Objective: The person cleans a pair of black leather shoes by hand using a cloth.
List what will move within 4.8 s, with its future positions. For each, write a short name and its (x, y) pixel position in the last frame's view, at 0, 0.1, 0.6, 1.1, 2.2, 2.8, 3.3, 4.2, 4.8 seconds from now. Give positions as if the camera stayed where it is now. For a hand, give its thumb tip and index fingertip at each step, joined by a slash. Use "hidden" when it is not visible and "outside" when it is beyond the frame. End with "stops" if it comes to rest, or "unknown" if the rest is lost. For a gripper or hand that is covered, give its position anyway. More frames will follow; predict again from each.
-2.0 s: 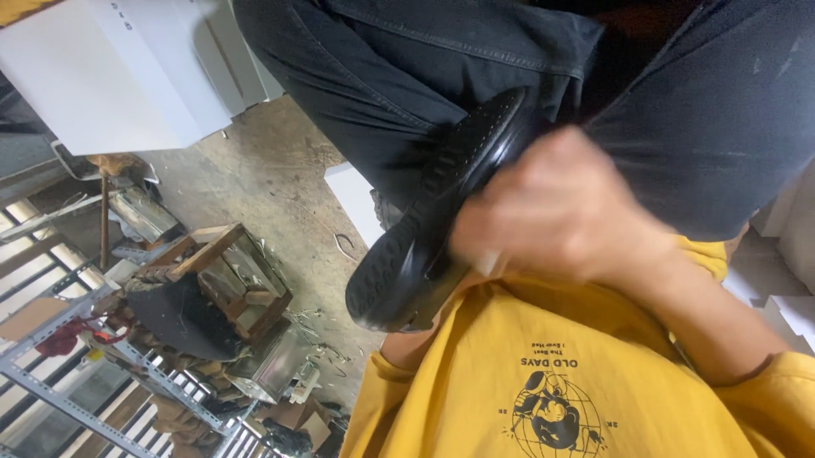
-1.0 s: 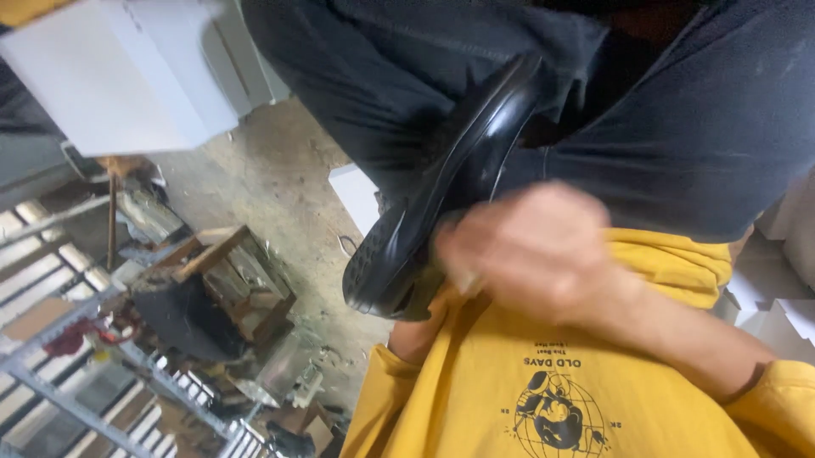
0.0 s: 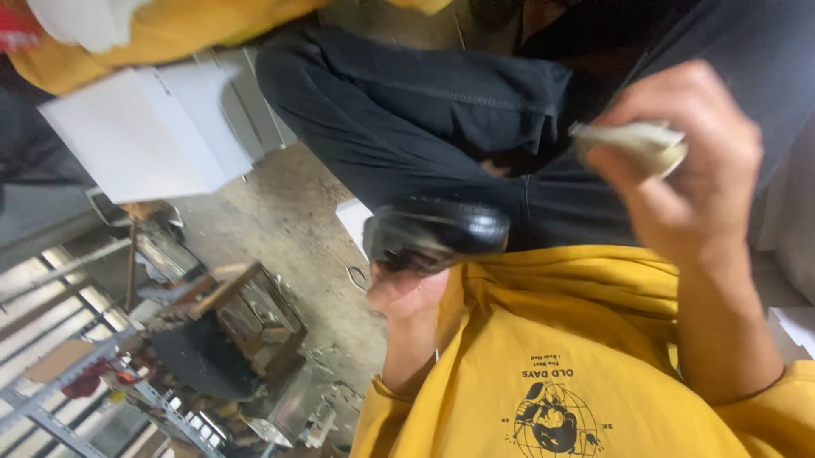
black leather shoe: (436, 234) (439, 237) (430, 254) (422, 243) (410, 232) (412, 182) (419, 169) (423, 203) (420, 188)
folded beige cloth: (633, 145) (607, 194) (547, 275) (585, 250) (573, 171) (519, 145) (527, 139) (555, 128) (478, 262)
left hand: (417, 274)/(409, 221) (415, 274)/(415, 218) (462, 269)/(473, 257) (450, 264)/(450, 259) (509, 258)/(507, 207) (495, 262)/(463, 205) (405, 269)/(372, 151) (351, 250)/(382, 199) (381, 281)/(430, 221)
right hand: (586, 138)/(603, 131) (569, 188)/(580, 181) (524, 261)/(513, 232) (542, 224)/(555, 207) (527, 174)/(533, 164) (498, 156)/(495, 145) (494, 141)/(497, 130) (513, 120)/(528, 101) (456, 222)/(466, 207)

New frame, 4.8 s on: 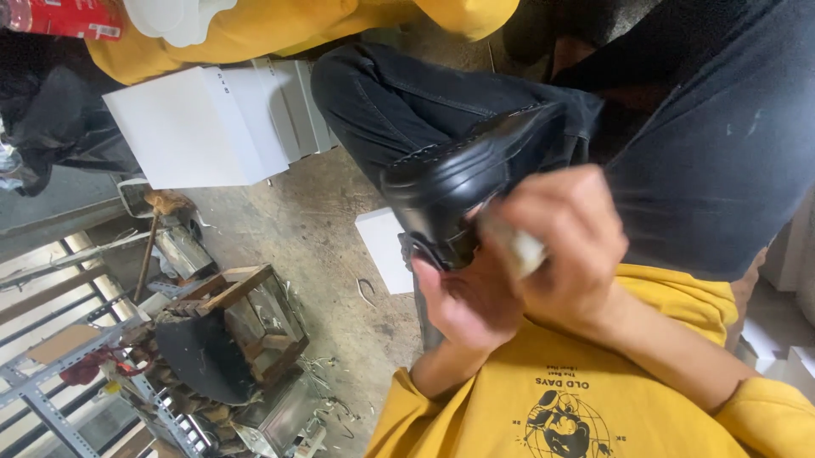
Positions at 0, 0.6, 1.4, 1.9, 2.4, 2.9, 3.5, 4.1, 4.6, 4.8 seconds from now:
black leather shoe: (461, 181) (465, 187) (441, 196) (458, 191) (455, 209) (478, 222) (499, 228) (476, 202) (475, 190) (467, 194)
folded beige cloth: (516, 244) (513, 237) (525, 246) (531, 247) (610, 207) (537, 281) (581, 227) (581, 251) (549, 224) (584, 196)
left hand: (417, 264)/(467, 213) (422, 242)/(466, 198) (461, 249)/(431, 196) (472, 245)/(444, 193) (471, 264)/(423, 217) (520, 256)/(490, 227) (547, 272)/(504, 236) (530, 247)/(498, 216) (530, 229)/(495, 212) (527, 215)/(500, 192)
right hand: (498, 207)/(508, 194) (492, 213)/(502, 204) (500, 219)/(510, 207) (502, 230)/(508, 213) (560, 199)/(575, 187) (509, 264)/(511, 237) (536, 201)/(556, 188) (543, 251)/(543, 224) (529, 206)/(537, 204) (543, 201)/(543, 187)

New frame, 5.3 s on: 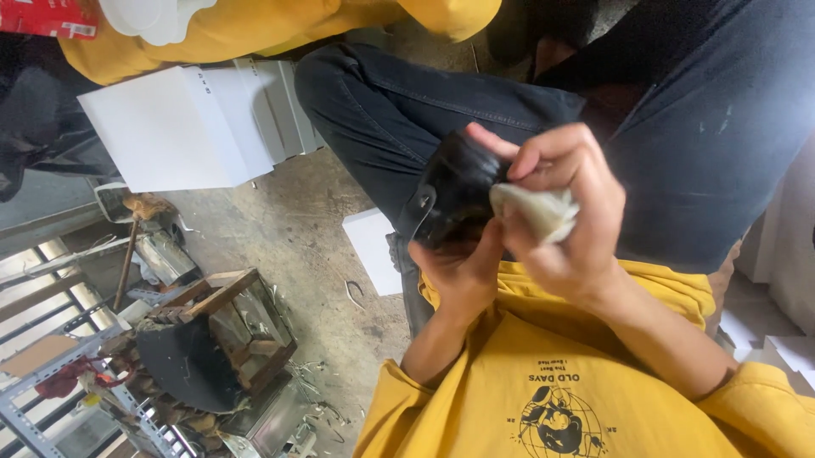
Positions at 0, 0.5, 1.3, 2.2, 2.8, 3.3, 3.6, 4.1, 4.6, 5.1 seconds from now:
black leather shoe: (456, 191) (462, 182) (446, 191) (449, 179) (459, 193) (473, 199) (472, 210) (459, 225) (461, 226) (465, 217)
folded beige cloth: (537, 211) (527, 219) (525, 231) (497, 223) (608, 155) (537, 241) (552, 241) (528, 250) (540, 251) (554, 268)
left hand: (506, 219)/(464, 199) (512, 224)/(463, 197) (489, 235)/(456, 189) (447, 210)/(441, 190) (452, 221)/(436, 205) (504, 237)/(473, 221) (485, 222)/(488, 239) (489, 249)/(441, 220) (489, 248)/(459, 245) (480, 244)/(458, 244)
right hand: (513, 198)/(527, 192) (499, 195)/(517, 196) (487, 216)/(502, 221) (468, 217)/(479, 198) (565, 162)/(579, 134) (498, 233)/(515, 210) (521, 221)/(532, 228) (489, 226)/(512, 233) (506, 226)/(524, 233) (522, 233)/(544, 232)

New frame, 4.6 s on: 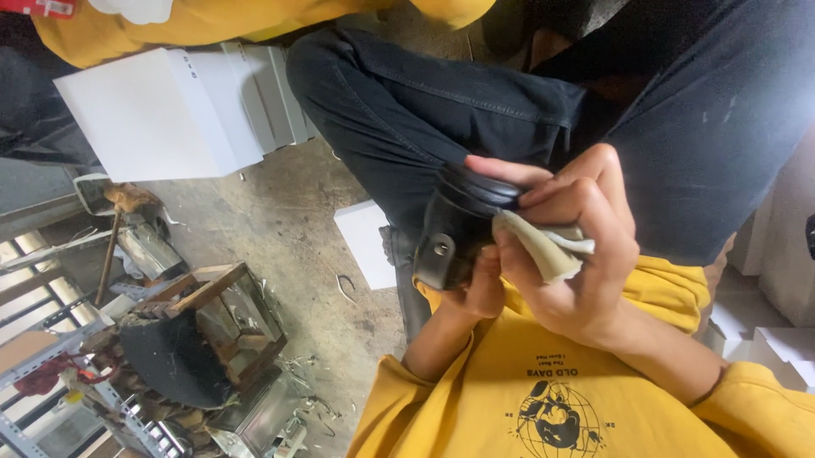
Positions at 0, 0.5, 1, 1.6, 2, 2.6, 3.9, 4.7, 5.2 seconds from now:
black leather shoe: (458, 223) (463, 214) (494, 225) (486, 218) (490, 223) (497, 222) (506, 236) (498, 220) (496, 224)
folded beige cloth: (545, 248) (558, 265) (678, 229) (565, 246) (566, 255) (579, 272) (687, 261) (582, 271) (578, 273)
left hand: (487, 245)/(457, 242) (479, 241)/(457, 240) (521, 270)/(494, 233) (524, 257)/(497, 228) (528, 262)/(497, 230) (528, 269)/(505, 259) (529, 278)/(517, 261) (536, 259)/(531, 256) (529, 272)/(529, 265)
right hand: (509, 223)/(528, 230) (525, 230)/(548, 229) (611, 234)/(628, 192) (527, 220)/(549, 222) (534, 221)/(555, 230) (543, 239)/(566, 242) (621, 261)/(651, 243) (547, 245)/(567, 242) (548, 250)/(566, 246)

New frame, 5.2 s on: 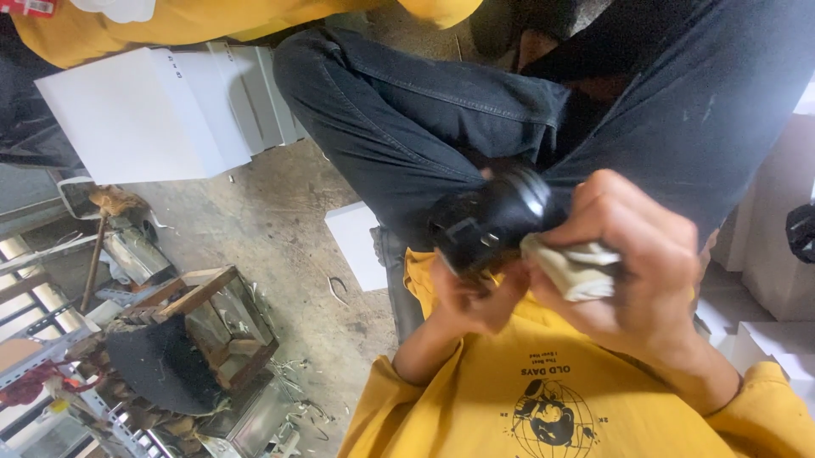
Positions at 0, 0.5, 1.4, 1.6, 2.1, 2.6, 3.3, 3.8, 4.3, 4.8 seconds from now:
black leather shoe: (490, 219) (503, 232) (490, 207) (506, 228) (595, 173) (612, 168) (559, 188) (557, 187) (552, 180) (559, 185)
folded beige cloth: (573, 267) (702, 218) (567, 226) (622, 140) outside (731, 173) (717, 169) (711, 185) (698, 156) (681, 208)
left hand: (522, 267)/(523, 260) (522, 288)/(487, 259) (525, 257)/(517, 211) (506, 278)/(505, 247) (638, 207)/(633, 201) (696, 191)/(672, 176) (599, 226)/(564, 184) (591, 219)/(557, 187) (592, 212)/(549, 176) (590, 212)/(560, 188)
right hand: (543, 244)/(561, 240) (626, 232)/(654, 214) (546, 223)/(549, 199) (572, 181)/(566, 157) (787, 163)/(801, 149) (713, 164)/(709, 164) (695, 156)/(697, 156) (684, 167)/(687, 166) (684, 140)/(681, 141) (663, 187)/(672, 181)

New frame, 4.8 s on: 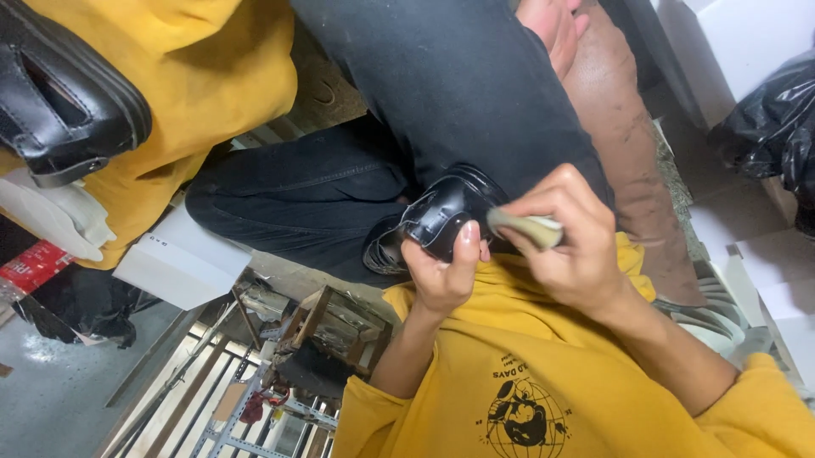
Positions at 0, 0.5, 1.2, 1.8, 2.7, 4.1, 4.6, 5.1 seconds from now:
black leather shoe: (439, 220) (440, 217) (436, 214) (443, 232) (440, 218) (455, 240) stops
folded beige cloth: (527, 229) (527, 201) (515, 192) (529, 224) (525, 264) (567, 256) (579, 229) (584, 244)
left hand: (478, 233)/(445, 219) (485, 234)/(482, 244) (484, 229)/(458, 206) (494, 259)/(493, 237) (445, 243)/(450, 209) (490, 272)/(473, 226) (496, 271)/(485, 232) (485, 267)/(477, 229)
right hand: (505, 213)/(508, 205) (496, 204)/(504, 196) (484, 191)/(492, 190) (494, 222)/(503, 213) (494, 256)/(503, 245) (526, 262)/(535, 243) (539, 232)/(550, 216) (543, 249)/(545, 229)

